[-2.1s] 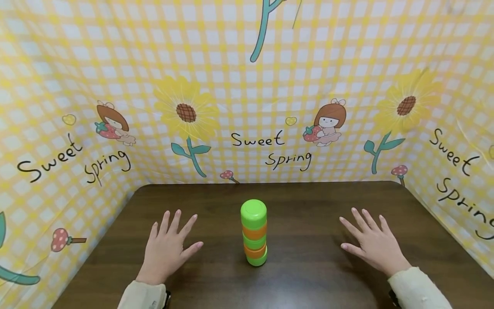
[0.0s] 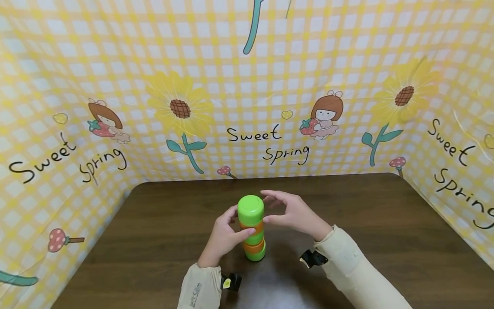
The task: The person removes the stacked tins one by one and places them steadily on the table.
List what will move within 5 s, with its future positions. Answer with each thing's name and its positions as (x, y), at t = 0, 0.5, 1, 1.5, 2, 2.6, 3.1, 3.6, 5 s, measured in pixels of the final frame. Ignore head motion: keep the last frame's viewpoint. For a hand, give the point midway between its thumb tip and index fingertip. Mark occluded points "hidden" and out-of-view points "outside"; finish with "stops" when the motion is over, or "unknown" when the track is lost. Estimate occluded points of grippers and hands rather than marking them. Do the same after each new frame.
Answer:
green round tin with rounded top: (250, 209) (250, 209) (250, 209) (249, 209) (256, 206) (269, 203) (280, 205) (295, 206) (308, 225)
right hand: (254, 205) (243, 206) (241, 205) (239, 207) (247, 205) (259, 201) (270, 204) (286, 204) (298, 223)

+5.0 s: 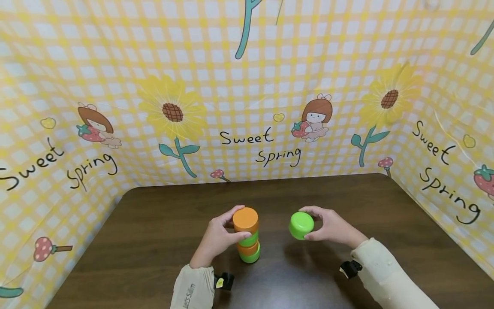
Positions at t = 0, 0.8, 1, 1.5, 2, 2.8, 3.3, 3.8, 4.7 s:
green round tin with rounded top: (301, 225) (302, 241) (302, 243) (302, 245) (304, 248) stops
left hand: (240, 219) (240, 218) (240, 218) (240, 218) (240, 218) (238, 224) (241, 228) stops
right hand: (292, 224) (292, 240) (292, 242) (293, 245) (295, 247) (276, 216) (247, 215) (239, 217) (240, 219)

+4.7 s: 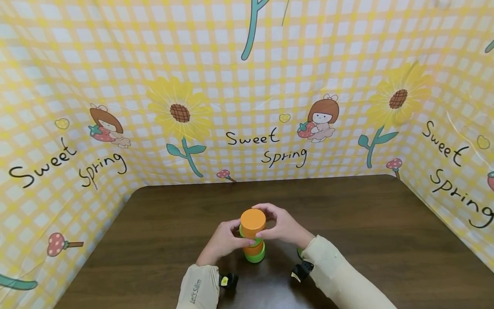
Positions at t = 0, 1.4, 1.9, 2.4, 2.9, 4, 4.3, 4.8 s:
orange round tin: (253, 222) (299, 221) (311, 229) (334, 231) (343, 233) (339, 244) stops
right hand: (245, 219) (290, 220) (303, 225) (325, 228) (333, 230) (328, 243) stops

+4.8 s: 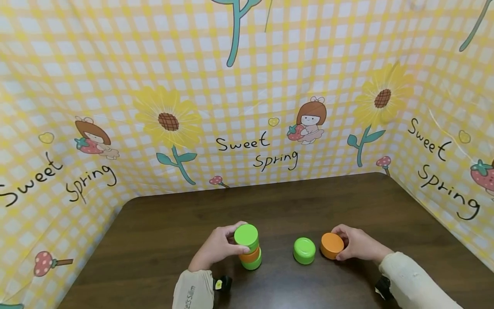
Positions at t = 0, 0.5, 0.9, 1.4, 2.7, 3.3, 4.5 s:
green round tin with flat top: (246, 237) (246, 237) (246, 237) (246, 237) (244, 238) (245, 237) (263, 232)
left hand: (242, 234) (241, 234) (238, 237) (239, 241) (239, 252) (238, 252) (240, 245)
right hand: (324, 246) (326, 241) (327, 236) (310, 233) (230, 242) (232, 241) (250, 235)

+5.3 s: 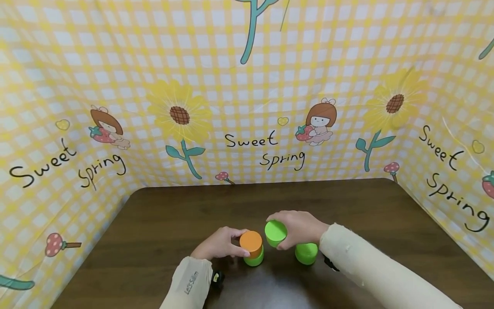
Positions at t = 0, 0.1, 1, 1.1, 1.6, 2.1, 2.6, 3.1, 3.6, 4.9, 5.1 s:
green round tin with flat top: (276, 233) (278, 233) (299, 241) (301, 242) (308, 245) (325, 244) (344, 244) (359, 244) (369, 245) (360, 244) (361, 245)
right hand: (264, 234) (266, 234) (287, 242) (288, 243) (297, 244) (312, 243) (330, 242) (343, 243) (352, 245) (345, 244) (344, 243)

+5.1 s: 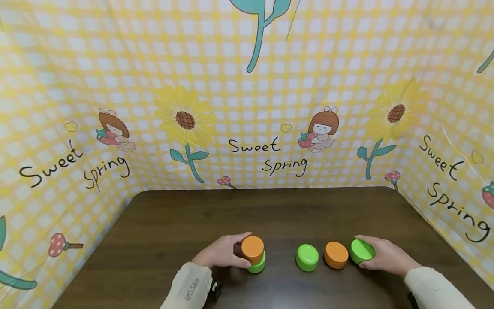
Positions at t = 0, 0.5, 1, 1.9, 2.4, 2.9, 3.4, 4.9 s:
orange round tin: (253, 250) (253, 250) (253, 250) (253, 250) (253, 249) (254, 248) (256, 248) (302, 244)
left hand: (245, 245) (247, 245) (248, 246) (246, 254) stops
right hand: (345, 250) (347, 249) (341, 237) (259, 245) (246, 244) (245, 246) (247, 245) (291, 241)

